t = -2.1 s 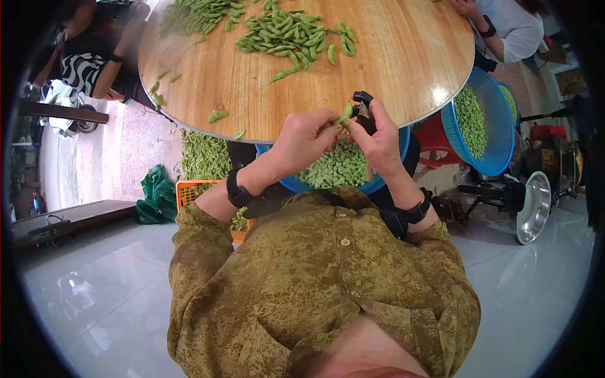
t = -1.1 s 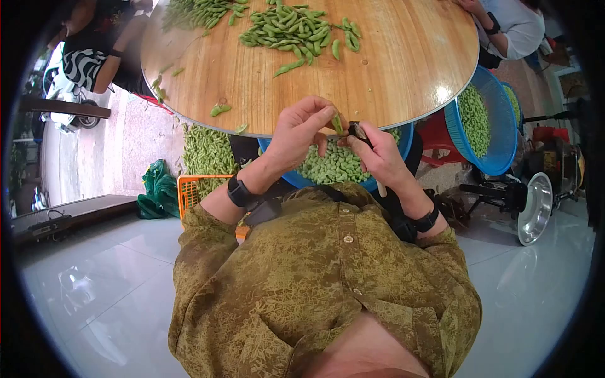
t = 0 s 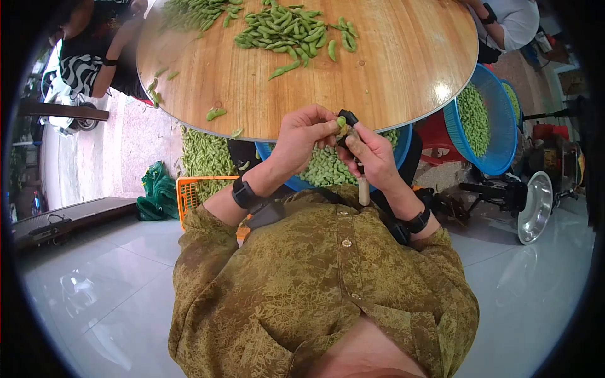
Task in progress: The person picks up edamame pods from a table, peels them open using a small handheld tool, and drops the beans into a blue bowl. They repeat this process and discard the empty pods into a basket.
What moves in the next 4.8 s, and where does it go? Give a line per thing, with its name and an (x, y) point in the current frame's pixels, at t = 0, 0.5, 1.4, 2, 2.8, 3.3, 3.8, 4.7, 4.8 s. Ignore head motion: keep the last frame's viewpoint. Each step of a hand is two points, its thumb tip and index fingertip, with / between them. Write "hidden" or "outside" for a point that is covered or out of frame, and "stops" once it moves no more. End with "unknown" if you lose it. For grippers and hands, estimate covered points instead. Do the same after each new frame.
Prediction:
small peeling knife with black wrap and cream handle: (357, 158) (355, 153) (361, 128) (352, 150) (355, 140) (358, 143) (348, 115) (359, 128) (358, 125)
green edamame pod: (341, 124) (340, 123) (342, 128) (292, 124) (231, 123) stops
green edamame pod: (278, 72) (278, 72) (278, 72) (278, 72) (338, 101) (339, 108) (342, 118) (344, 133) (341, 130)
left hand: (335, 123)/(335, 123) (335, 124)/(333, 122) (337, 126)/(335, 129) (253, 111)/(250, 103) (331, 101)/(329, 100) (331, 109)/(332, 108) (333, 113)/(334, 114) (342, 134)/(339, 132) (334, 128)/(334, 125)
right hand: (349, 139)/(338, 119) (346, 133)/(334, 120) (348, 131)/(351, 121) (351, 161)/(352, 155) (354, 111)/(335, 105) (354, 118)/(334, 104) (347, 129)/(338, 115) (350, 134)/(349, 129) (349, 132)/(350, 129)

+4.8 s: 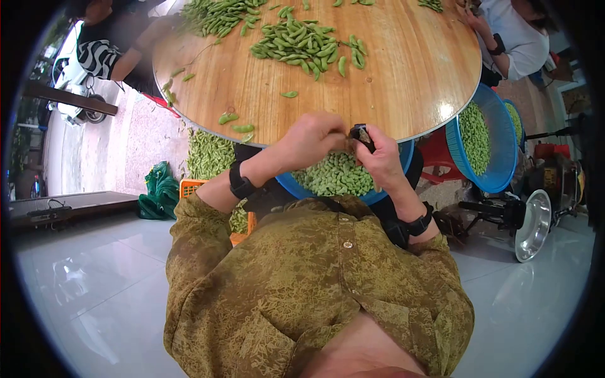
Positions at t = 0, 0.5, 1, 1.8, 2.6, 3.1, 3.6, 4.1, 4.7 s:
small peeling knife with black wrap and cream handle: (363, 138) (356, 143) (370, 151) (366, 151) (370, 151) (368, 137) (368, 147) (369, 158) (376, 156)
green edamame pod: (347, 141) (288, 126) (241, 117) (241, 117) (241, 117) (241, 117) (241, 117) (241, 117) hidden
green edamame pod: (289, 94) (319, 99) (352, 105) (352, 126) (357, 127) (352, 131) (351, 149) hidden hidden
left hand: (341, 139)/(340, 136) (298, 79)/(293, 77) (335, 114)/(334, 109) (345, 135)/(345, 134) (349, 136)/(349, 135) (342, 134)/(347, 136) (341, 153)/(347, 151) (280, 129)/(286, 116) (193, 123)/(192, 118)
right hand: (354, 144)/(355, 141) (348, 153)/(349, 144) (363, 121)/(358, 122) (355, 131)/(353, 129) (361, 133)/(358, 130) (357, 138)/(361, 129) (357, 151)/(360, 142) (361, 164)/(365, 157) (370, 145)/(360, 137)

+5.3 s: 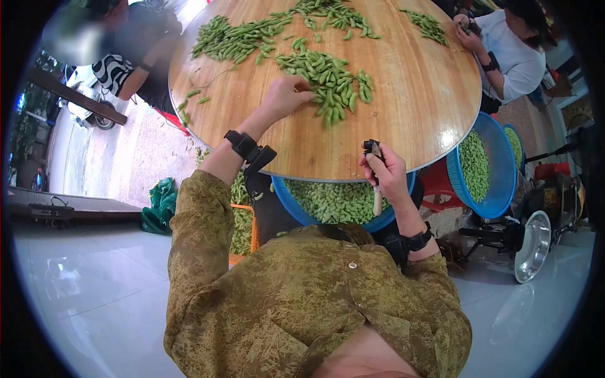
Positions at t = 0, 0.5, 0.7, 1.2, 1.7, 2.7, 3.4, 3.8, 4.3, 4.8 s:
small peeling knife with black wrap and cream handle: (375, 173) (378, 175) (376, 174) (372, 181) (379, 185) (375, 190) (369, 189) (372, 194) (376, 210) (378, 212)
green edamame pod: hidden hidden (355, 122) (361, 159) (365, 169) (361, 189) (358, 194) (358, 194) (361, 199) (361, 200)
left hand: (312, 95)/(307, 88) (311, 70)/(311, 65) (351, 132)/(343, 123) (356, 170)/(352, 164) (357, 165)/(351, 172) (355, 190)/(355, 183) (355, 193)/(354, 188) (351, 193)/(354, 190) (351, 197)/(350, 196) (353, 199)/(351, 196)
right hand: (370, 156)/(364, 147) (372, 154)/(368, 148) (371, 148)/(368, 146) (363, 163)/(362, 162) (367, 175)/(364, 170) (369, 195)/(373, 199) (364, 195)/(370, 192) (365, 199)/(371, 198) (365, 194)/(365, 201) (366, 197)/(368, 203)

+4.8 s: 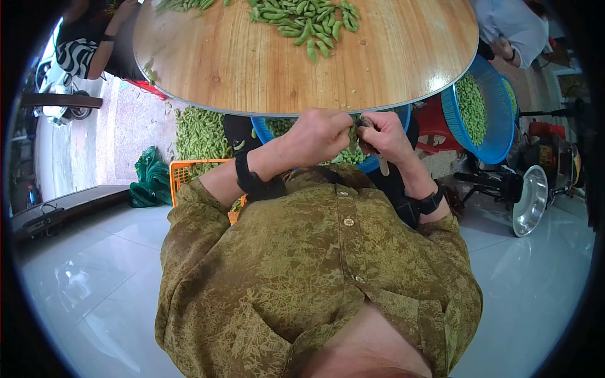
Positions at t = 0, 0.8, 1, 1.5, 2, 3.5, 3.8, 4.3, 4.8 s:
small peeling knife with black wrap and cream handle: (374, 147) (364, 126) (370, 125) (358, 126) (355, 116) (357, 127) (356, 126) (364, 129) (366, 131)
green edamame pod: (312, 50) (312, 50) (312, 50) (312, 50) (312, 50) (341, 83) (342, 85) (346, 91) (348, 91)
left hand: (345, 133)/(343, 129) (340, 125)/(339, 127) (340, 122)/(342, 123) (343, 130)/(339, 126) (336, 134)/(341, 125) (326, 92)/(333, 91) (326, 95)/(333, 93) (329, 93)/(332, 95) (337, 104)/(338, 93)
right hand: (359, 131)/(362, 138) (353, 133)/(358, 123) (359, 129)/(360, 122) (350, 131)/(354, 120) (345, 125)/(349, 118) (356, 93)/(334, 80) (356, 95)/(333, 81) (361, 97)/(340, 90) (361, 96)/(347, 92)

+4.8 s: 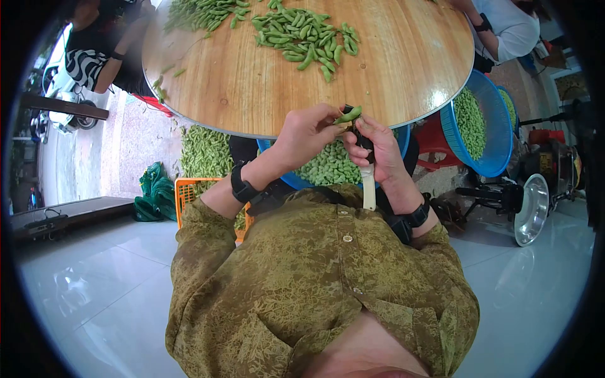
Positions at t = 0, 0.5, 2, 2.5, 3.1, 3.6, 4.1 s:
small peeling knife with black wrap and cream handle: (366, 153) (370, 157) (361, 137) (354, 154) (370, 142) (363, 142) (363, 146)
green edamame pod: (349, 115) (352, 115) (349, 142) (269, 154) hidden hidden hidden
green edamame pod: (326, 73) (326, 73) (326, 73) (326, 73) (325, 73) (347, 100) (349, 103)
left hand: (339, 128)/(339, 117) (333, 131)/(341, 119) (344, 153)/(344, 146) (264, 160)/(259, 160) (320, 80)/(316, 77) (337, 110)/(336, 106) (339, 112)/(339, 108)
right hand: (361, 120)/(348, 116) (361, 121)/(349, 122) (356, 145)/(358, 131) (354, 158)/(351, 153) (367, 116)/(355, 112) (362, 112)/(340, 100) (362, 117)/(340, 105)

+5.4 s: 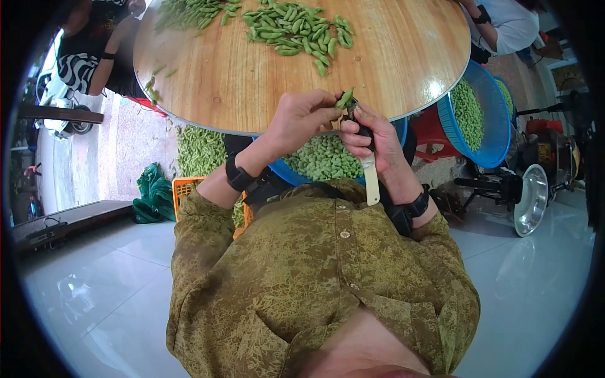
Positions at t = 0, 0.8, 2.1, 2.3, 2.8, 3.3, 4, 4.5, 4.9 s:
small peeling knife with black wrap and cream handle: (366, 146) (356, 117) (346, 146) (351, 134) (356, 130) (352, 135) (363, 143) stops
green edamame pod: (345, 98) (345, 121) (186, 103) (168, 103) stops
green edamame pod: (288, 52) (288, 52) (288, 52) (288, 52) (298, 62) (335, 96) (336, 108) (338, 110) (345, 107)
left hand: (335, 111)/(333, 106) (341, 132)/(339, 128) (230, 87)/(232, 81) (281, 60)/(285, 53) (288, 66)/(290, 56) (325, 104)/(326, 99) (337, 111)/(333, 103) (336, 118)/(331, 113) (336, 104)/(337, 114)
right hand: (360, 109)/(344, 105) (352, 124)/(354, 113) (339, 152)/(349, 144) (340, 148)/(346, 141) (350, 105)/(336, 98) (350, 110)/(329, 96) (354, 114)/(337, 108) (356, 119)/(343, 116) (355, 120)/(341, 112)

